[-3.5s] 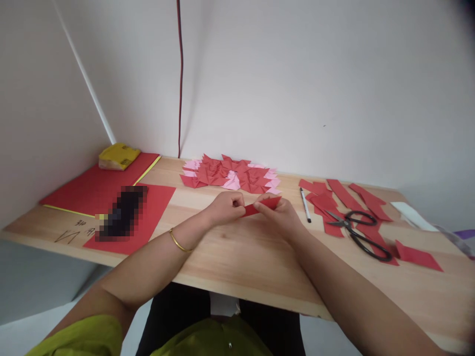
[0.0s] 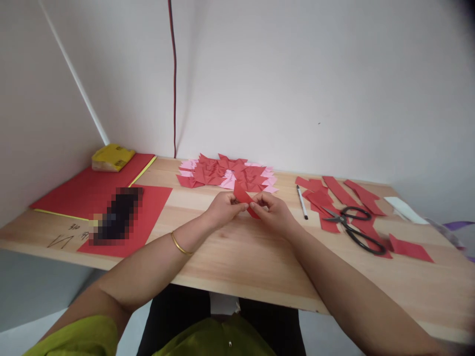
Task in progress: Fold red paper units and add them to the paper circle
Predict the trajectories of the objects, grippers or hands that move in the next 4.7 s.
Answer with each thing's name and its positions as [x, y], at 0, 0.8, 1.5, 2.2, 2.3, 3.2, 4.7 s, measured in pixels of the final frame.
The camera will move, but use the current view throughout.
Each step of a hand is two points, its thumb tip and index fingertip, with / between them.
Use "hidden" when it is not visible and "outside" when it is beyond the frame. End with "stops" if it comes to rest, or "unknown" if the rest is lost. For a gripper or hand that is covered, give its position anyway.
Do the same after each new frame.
left hand: [251, 205]/[249, 207] [250, 205]/[247, 208] [232, 183]/[228, 187] [239, 187]/[234, 194] [243, 191]/[239, 196] [243, 192]/[238, 197] [248, 203]/[246, 205]
right hand: [251, 204]/[254, 208] [252, 204]/[253, 209] [255, 202]/[259, 208] [251, 205]/[254, 211] [252, 202]/[255, 209] [253, 202]/[252, 198] [247, 212]/[246, 209]

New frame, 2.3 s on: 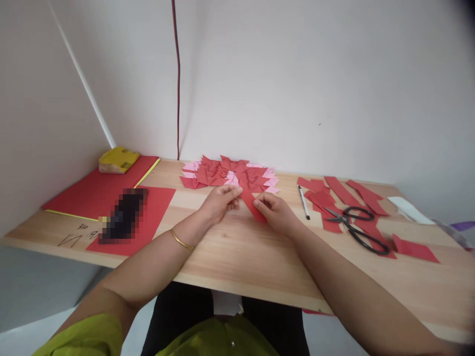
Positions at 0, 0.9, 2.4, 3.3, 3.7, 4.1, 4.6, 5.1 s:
left hand: [245, 191]/[241, 196] [245, 192]/[240, 197] [250, 203]/[248, 205] [249, 200]/[244, 203] [248, 202]/[245, 203] [250, 203]/[249, 201] [252, 200]/[253, 201] [253, 204]/[255, 201]
right hand: [254, 202]/[257, 209] [255, 202]/[253, 198] [249, 212]/[248, 209] [255, 210]/[252, 205] [255, 210]/[253, 206] [256, 203]/[256, 199] [258, 199]/[258, 198] [259, 196]/[259, 197]

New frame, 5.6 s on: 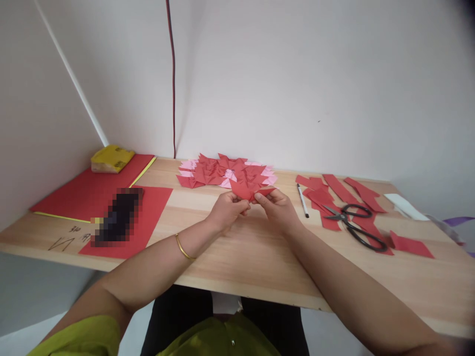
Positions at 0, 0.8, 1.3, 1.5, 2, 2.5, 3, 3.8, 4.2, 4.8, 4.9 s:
red paper strip: [249, 193] [249, 192] [250, 190] [250, 190] [249, 191] [247, 191] [254, 194] [256, 201] [255, 206] [251, 210] [251, 210]
right hand: [256, 196]/[256, 197] [256, 195]/[257, 193] [253, 198]/[256, 190] [253, 198]/[255, 191] [252, 199]/[254, 194] [255, 199]/[252, 193] [253, 201]/[257, 207] [252, 202]/[251, 197] [253, 203]/[251, 200] [255, 206]/[254, 203] [256, 206]/[253, 205]

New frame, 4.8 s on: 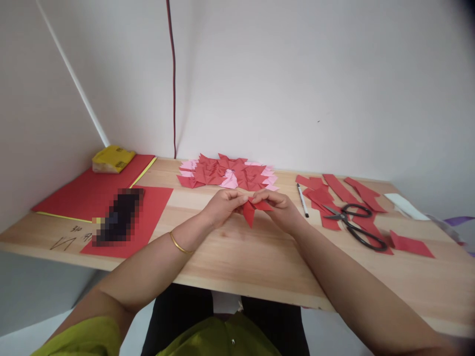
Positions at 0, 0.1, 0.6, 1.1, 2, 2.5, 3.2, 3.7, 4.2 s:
red paper strip: [251, 210] [251, 210] [249, 209] [251, 216] [255, 199] [254, 192] [253, 194] [248, 195] [251, 192]
left hand: [251, 198]/[250, 203] [252, 198]/[251, 202] [248, 199]/[246, 205] [252, 205]/[250, 210] [254, 207]/[252, 210] [252, 199]/[249, 204] [252, 206]/[243, 207] stops
right hand: [255, 205]/[254, 203] [256, 206]/[253, 204] [263, 196]/[257, 193] [254, 205]/[256, 211] [256, 202]/[254, 202] [251, 198]/[250, 200] [250, 198]/[251, 205] [248, 192]/[249, 200] [250, 194]/[248, 198]

